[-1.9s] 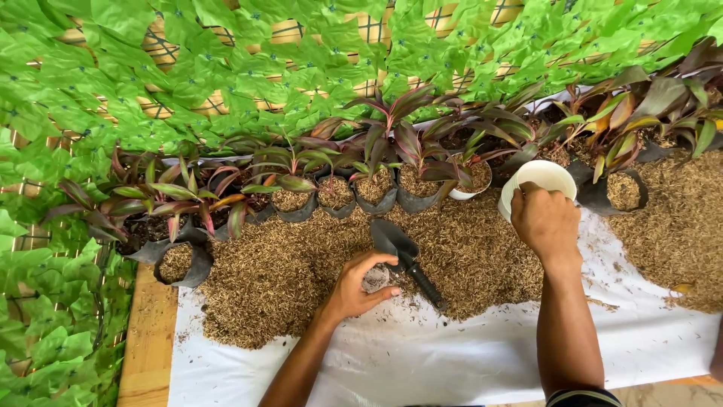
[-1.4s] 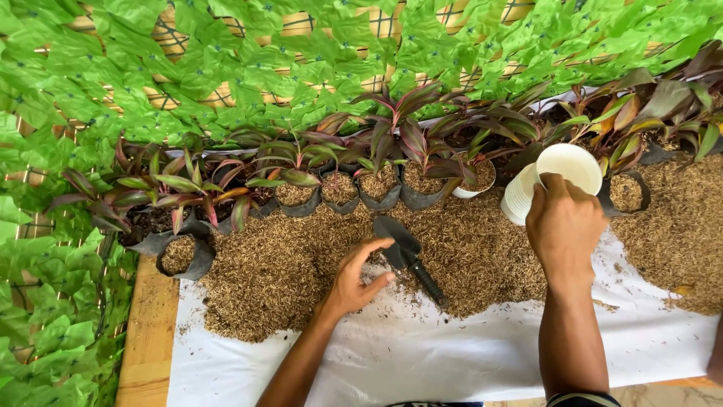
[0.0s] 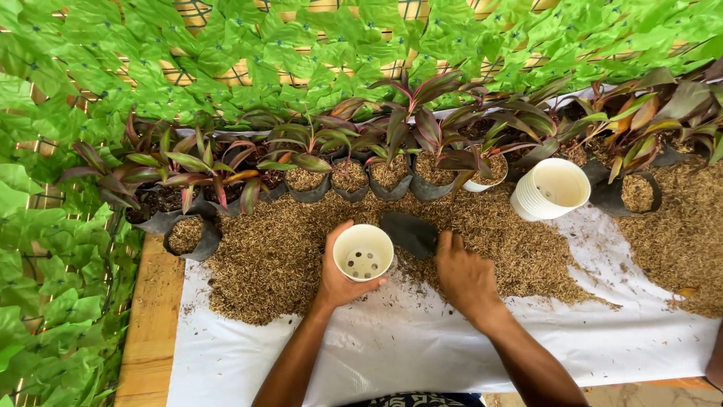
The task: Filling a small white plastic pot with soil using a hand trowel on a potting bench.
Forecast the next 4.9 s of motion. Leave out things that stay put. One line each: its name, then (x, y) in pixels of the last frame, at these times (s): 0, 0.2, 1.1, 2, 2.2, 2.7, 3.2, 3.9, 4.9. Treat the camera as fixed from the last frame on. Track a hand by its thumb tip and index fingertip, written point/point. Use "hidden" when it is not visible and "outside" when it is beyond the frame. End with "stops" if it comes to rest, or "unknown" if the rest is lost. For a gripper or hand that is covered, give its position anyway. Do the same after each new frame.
small white plastic pot: (363, 252) (363, 253) (360, 251) (356, 254) (356, 253) (349, 253) (324, 249) (327, 248) (321, 249)
black hand trowel: (418, 237) (476, 227) (479, 217) (479, 216) (457, 216) (443, 211) (416, 210) (466, 239) (420, 257)
left hand: (382, 282)/(348, 223) (382, 284)/(349, 224) (380, 280)/(347, 222) (378, 285)/(342, 226) (378, 283)/(343, 224) (374, 284)/(335, 224) (355, 277)/(304, 221) (356, 276)/(310, 220) (352, 275)/(303, 220)
right hand: (445, 264)/(447, 247) (514, 249)/(507, 232) (517, 231)/(493, 222) (497, 225)/(482, 216) (479, 229)/(467, 220) (468, 227)/(461, 219) (443, 223)/(435, 212) (496, 258)/(496, 251) (448, 247)/(448, 250)

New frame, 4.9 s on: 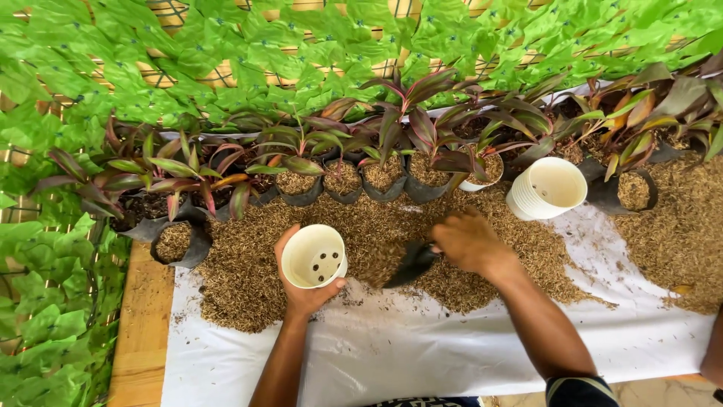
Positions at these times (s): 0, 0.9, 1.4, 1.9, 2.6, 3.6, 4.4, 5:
small white plastic pot: (313, 257) (368, 300) (380, 264) (379, 260) (377, 259) (377, 260) (378, 261) (368, 261)
black hand trowel: (416, 261) (370, 247) (419, 227) (408, 246) (401, 251) (395, 261) (401, 261) (438, 229)
left hand: (346, 284)/(293, 228) (372, 336)/(365, 265) (390, 291)/(363, 240) (400, 286)/(367, 227) (401, 283)/(368, 231) (404, 284)/(368, 232) (403, 283)/(369, 235) (391, 278)/(355, 241)
right hand: (444, 251)/(443, 254) (379, 251)/(376, 242) (451, 222)/(444, 215) (434, 247)/(437, 242) (402, 258)/(403, 247) (417, 268)/(394, 272) (415, 269)/(392, 262) (451, 221)/(462, 205)

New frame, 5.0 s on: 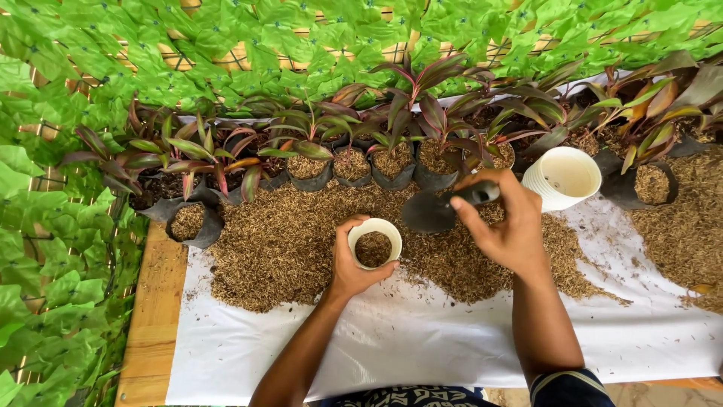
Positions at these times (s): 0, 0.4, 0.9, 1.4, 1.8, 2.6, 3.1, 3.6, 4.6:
black hand trowel: (443, 208) (448, 221) (411, 217) (427, 208) (418, 233) (397, 224) stops
left hand: (396, 262)/(361, 224) (395, 276)/(369, 230) (396, 268)/(366, 230) (398, 265)/(358, 220) (406, 259)/(364, 213) (406, 260)/(371, 213) (405, 261)/(377, 212) stops
right hand: (456, 200)/(468, 184) (479, 223)/(481, 215) (437, 227)/(434, 229) (472, 213)/(463, 209) (460, 234)/(457, 233) (406, 232)/(385, 224) (403, 237)/(384, 226) (410, 232)/(386, 221) (399, 237)/(381, 225)

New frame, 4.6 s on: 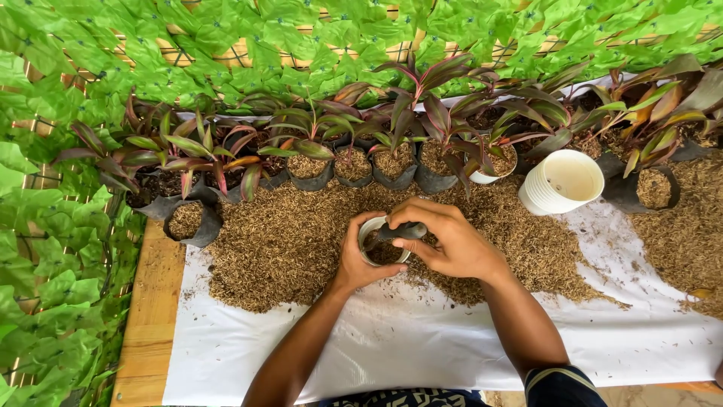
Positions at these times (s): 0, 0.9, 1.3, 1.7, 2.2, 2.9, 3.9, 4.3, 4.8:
right hand: (402, 241)/(384, 229) (414, 246)/(396, 236) (410, 245)/(388, 233) (405, 241)/(391, 227) (403, 243)/(387, 230) stops

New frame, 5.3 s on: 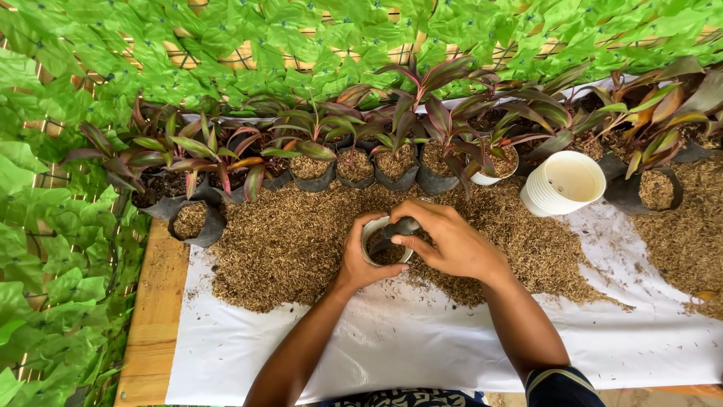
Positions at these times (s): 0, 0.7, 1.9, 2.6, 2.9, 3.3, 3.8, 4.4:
right hand: (402, 240)/(390, 228) (404, 240)/(386, 229) (405, 244)/(387, 232) (404, 244)/(385, 232) (407, 244)/(386, 230) (411, 249)/(388, 241) (417, 252)/(395, 241) (405, 248)/(387, 237)

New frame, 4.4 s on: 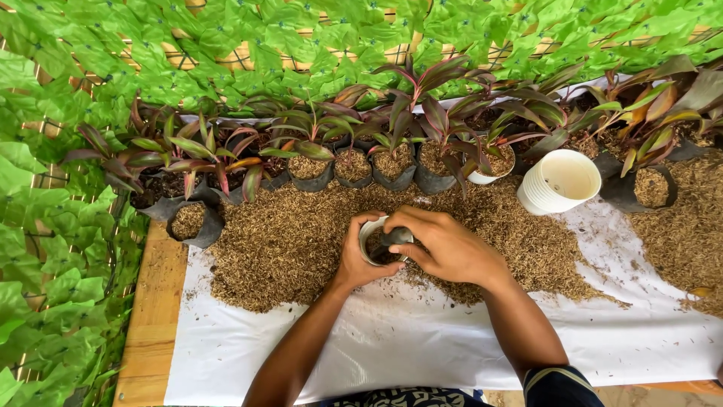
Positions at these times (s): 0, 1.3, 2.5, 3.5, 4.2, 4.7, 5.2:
black hand trowel: (394, 237) (441, 220) (428, 204) (446, 221) (396, 210) (428, 211) (428, 218)
right hand: (402, 246)/(384, 235) (465, 223)/(474, 220) (463, 218)/(458, 205) (483, 233)/(476, 220) (418, 227)/(422, 225) (469, 223)/(463, 218) (436, 215)/(442, 191)

